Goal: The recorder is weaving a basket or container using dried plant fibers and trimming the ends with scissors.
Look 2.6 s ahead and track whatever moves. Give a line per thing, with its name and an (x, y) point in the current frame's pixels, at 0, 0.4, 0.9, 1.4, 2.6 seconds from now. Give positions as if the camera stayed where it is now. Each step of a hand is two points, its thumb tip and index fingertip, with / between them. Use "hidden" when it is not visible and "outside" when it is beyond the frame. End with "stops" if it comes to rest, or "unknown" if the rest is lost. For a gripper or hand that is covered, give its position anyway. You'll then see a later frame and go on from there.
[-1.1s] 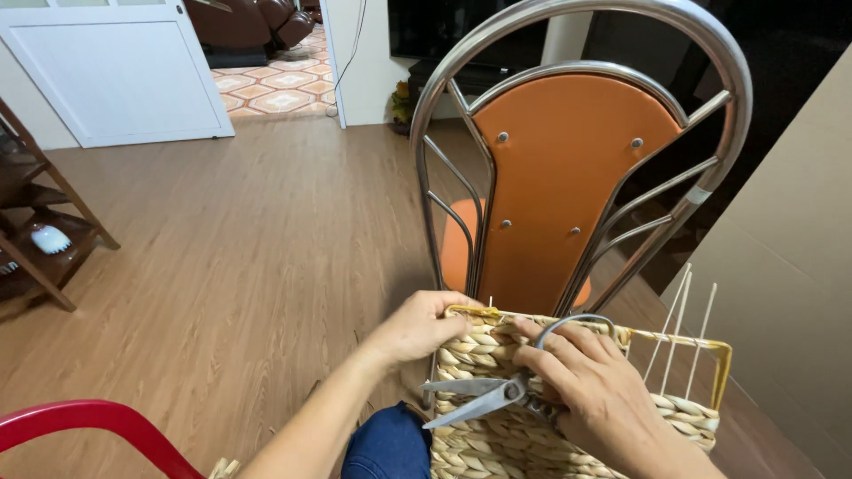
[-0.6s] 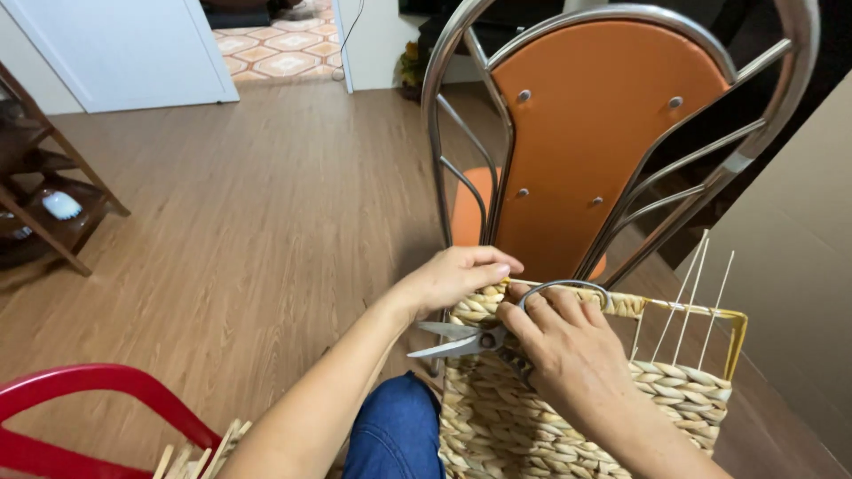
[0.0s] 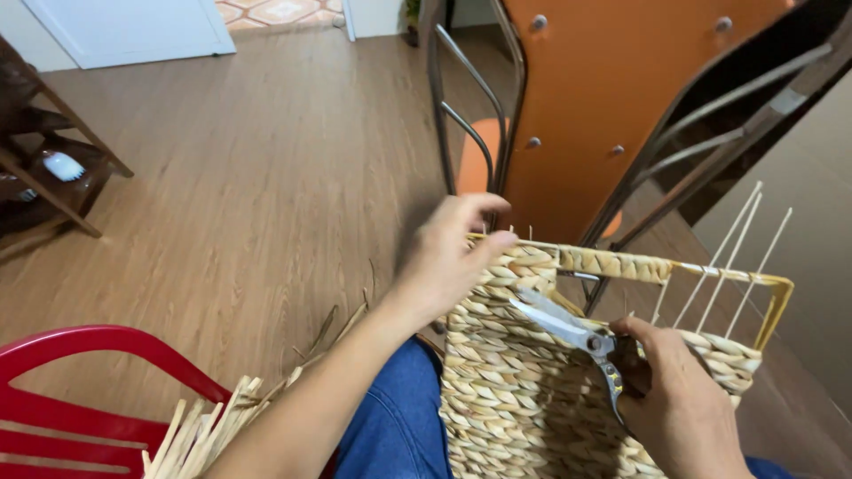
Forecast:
metal scissors: (596, 345) (538, 372) (493, 342) (607, 417) (633, 339)
woven fiber basket panel: (572, 375) (581, 359) (581, 359) (581, 359) (592, 344)
left hand: (506, 235)/(494, 208) (435, 322)/(432, 318) (441, 327)/(431, 325) (420, 318)/(413, 289) (540, 250)/(515, 220)
right hand: (622, 389)/(631, 328) (575, 425)/(564, 353) (528, 378)/(499, 312) (645, 461)/(619, 389) (649, 391)/(659, 317)

